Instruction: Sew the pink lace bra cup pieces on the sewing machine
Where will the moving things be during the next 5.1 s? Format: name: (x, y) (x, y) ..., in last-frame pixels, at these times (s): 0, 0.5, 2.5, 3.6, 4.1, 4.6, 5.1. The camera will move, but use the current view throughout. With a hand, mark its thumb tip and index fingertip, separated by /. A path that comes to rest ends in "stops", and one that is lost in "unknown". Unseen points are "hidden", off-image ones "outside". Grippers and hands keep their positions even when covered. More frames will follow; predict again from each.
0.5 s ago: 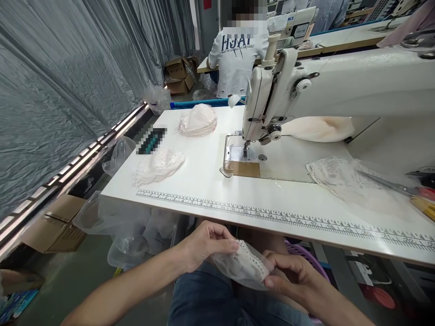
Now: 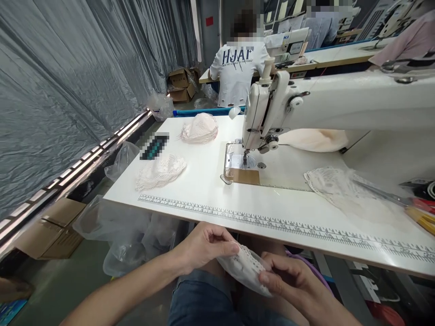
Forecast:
pale pink lace bra cup piece: (246, 270) (232, 200) (237, 164) (234, 155) (234, 150) (239, 170) (242, 166)
left hand: (244, 249)/(241, 251) (249, 177)/(243, 179) (236, 163)/(239, 166) (239, 170)/(238, 175) (238, 160)/(235, 166) (249, 183)/(240, 176) (252, 176)/(244, 167)
right hand: (257, 270)/(270, 291) (249, 193)/(268, 208) (249, 193)/(249, 171) unknown

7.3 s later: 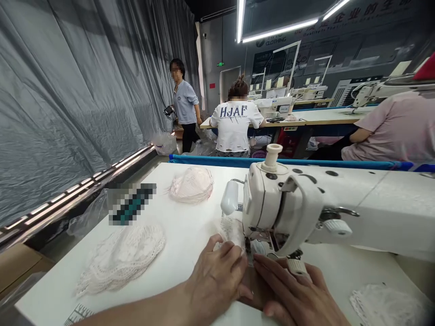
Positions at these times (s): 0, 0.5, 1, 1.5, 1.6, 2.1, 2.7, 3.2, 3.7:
pale pink lace bra cup piece: (230, 232) (208, 258) outside hidden hidden hidden outside (213, 293) (209, 276)
left hand: (260, 292)/(247, 263) (207, 273)/(204, 268) outside unknown
right hand: (259, 301)/(257, 263) (252, 316)/(246, 271) outside unknown

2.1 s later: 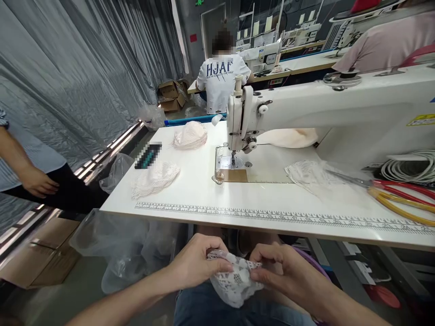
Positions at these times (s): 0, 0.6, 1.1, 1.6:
pale pink lace bra cup piece: (233, 278) (209, 211) (216, 180) (213, 175)
left hand: (235, 267)/(227, 266) (217, 185)/(217, 189) (228, 166)/(230, 167) (232, 167)/(235, 169)
right hand: (248, 268)/(253, 277) (227, 203)/(240, 216) (246, 175)/(234, 175) (245, 176)/(235, 172)

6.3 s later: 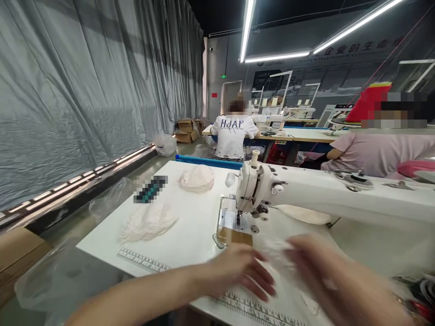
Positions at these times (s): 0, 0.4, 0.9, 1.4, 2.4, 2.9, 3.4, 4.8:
pale pink lace bra cup piece: (289, 267) (231, 281) (245, 277) (243, 281) outside (245, 267) (239, 253) (248, 247)
left hand: (266, 258)/(276, 270) (233, 258)/(235, 237) (241, 264)/(242, 238) (235, 259)/(244, 249) (234, 315)/(225, 311) (240, 248)/(233, 243) (241, 237)/(236, 231) (239, 234)/(241, 236)
right hand: (272, 266)/(264, 250) (262, 262)/(259, 248) (248, 246)/(256, 261) (245, 250)/(252, 261) (247, 297)/(251, 315) (257, 237)/(255, 239) (252, 245)/(244, 239) (256, 229)/(253, 230)

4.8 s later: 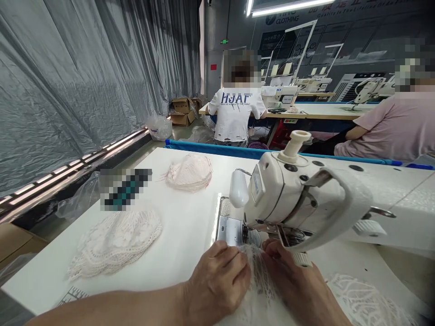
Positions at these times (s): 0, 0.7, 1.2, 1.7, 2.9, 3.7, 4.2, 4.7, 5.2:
pale pink lace bra cup piece: (258, 288) (250, 286) (247, 258) (250, 252) (246, 248) (248, 246) (243, 232) (240, 228) (239, 226)
left hand: (245, 266)/(248, 268) (242, 255)/(245, 261) (236, 231)/(237, 240) (243, 281)/(234, 282) (232, 259)/(230, 272) (232, 266)/(237, 272) (249, 264)/(247, 251) unknown
right hand: (271, 253)/(265, 253) (275, 273)/(256, 263) (267, 249)/(257, 242) (252, 323)/(250, 286) (269, 298)/(246, 285) (264, 303)/(243, 282) (252, 290)/(252, 250) (250, 291)/(250, 247) (254, 289)/(251, 250)

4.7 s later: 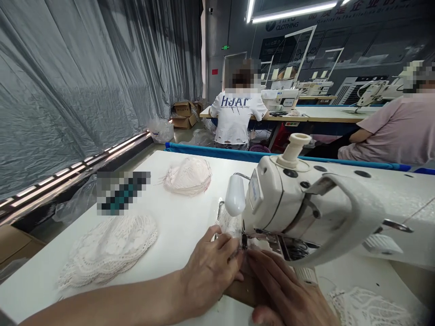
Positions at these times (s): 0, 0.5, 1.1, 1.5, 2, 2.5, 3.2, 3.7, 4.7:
pale pink lace bra cup piece: (239, 235) (237, 234) (221, 225) (197, 285) (193, 302) (201, 298) (202, 296) (202, 297) (216, 243)
right hand: (249, 307)/(249, 257) (253, 305)/(250, 261) (251, 282)/(250, 255) outside/(238, 318) outside/(242, 319) outside/(243, 312) outside/(239, 299) (258, 321)/(238, 299) (252, 303)/(244, 276)

